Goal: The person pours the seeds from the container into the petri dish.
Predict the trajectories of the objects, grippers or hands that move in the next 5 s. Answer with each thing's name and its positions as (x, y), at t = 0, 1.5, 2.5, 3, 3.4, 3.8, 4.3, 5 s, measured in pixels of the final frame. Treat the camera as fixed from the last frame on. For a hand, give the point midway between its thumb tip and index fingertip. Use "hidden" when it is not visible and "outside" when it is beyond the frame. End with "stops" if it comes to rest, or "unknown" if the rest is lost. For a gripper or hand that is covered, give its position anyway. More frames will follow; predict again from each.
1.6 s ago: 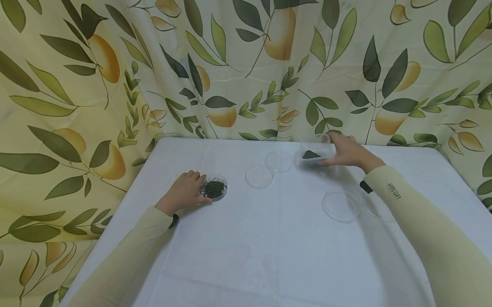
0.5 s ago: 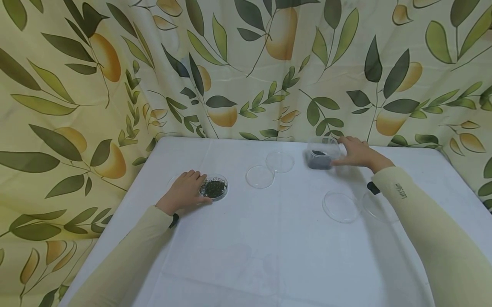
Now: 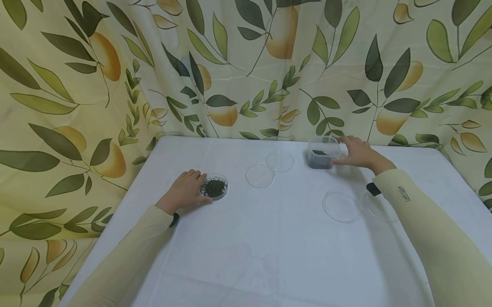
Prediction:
left hand: (218, 188) (218, 188) (217, 188) (217, 188) (217, 187) (210, 186) (196, 182) (189, 183)
right hand: (341, 151) (278, 158) (229, 181) (226, 184) stops

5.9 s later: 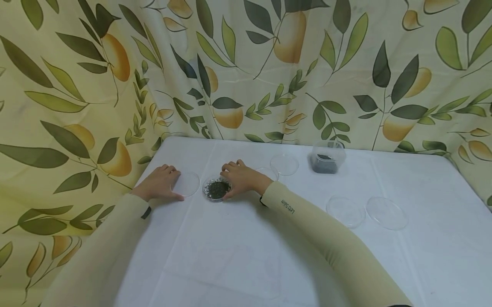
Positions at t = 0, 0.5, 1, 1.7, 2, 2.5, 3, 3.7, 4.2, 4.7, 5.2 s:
clear petri dish lid: (186, 183) (186, 184) (189, 184) (190, 181) (196, 178) (206, 179) (213, 180) (218, 183) stops
left hand: (190, 186) (190, 186) (192, 184) (200, 179) (207, 177) (215, 178) (222, 179) (228, 179) (231, 180) stops

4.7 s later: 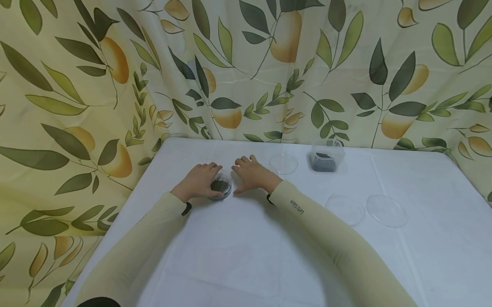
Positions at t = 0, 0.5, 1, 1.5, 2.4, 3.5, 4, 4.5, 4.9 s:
left hand: (231, 181) (232, 182) (231, 182) (232, 184) (234, 183) (260, 175) (263, 174) (265, 172) (268, 172)
right hand: (242, 181) (242, 181) (244, 178) (250, 171) (277, 163) (324, 158) (338, 158) (345, 156) (347, 155)

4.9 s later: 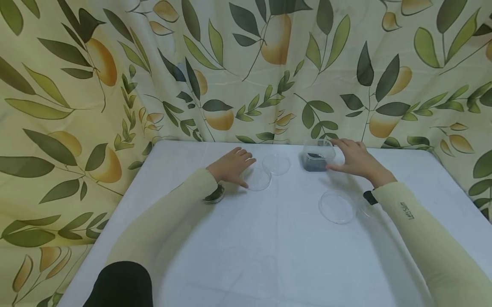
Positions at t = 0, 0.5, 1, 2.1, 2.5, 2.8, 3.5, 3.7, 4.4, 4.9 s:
right hand: (337, 154) (337, 154) (334, 152) (331, 159) stops

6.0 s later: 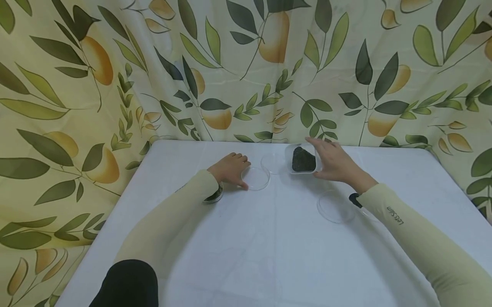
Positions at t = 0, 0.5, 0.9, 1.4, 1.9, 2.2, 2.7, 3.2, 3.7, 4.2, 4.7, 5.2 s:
clear plastic seed container: (303, 159) (300, 158) (295, 157) (286, 157) (277, 156) (275, 157) (272, 158) (270, 158) stops
right hand: (318, 157) (317, 157) (311, 156) (301, 156) (293, 155) (290, 155) (287, 155) (285, 156) (283, 156) stops

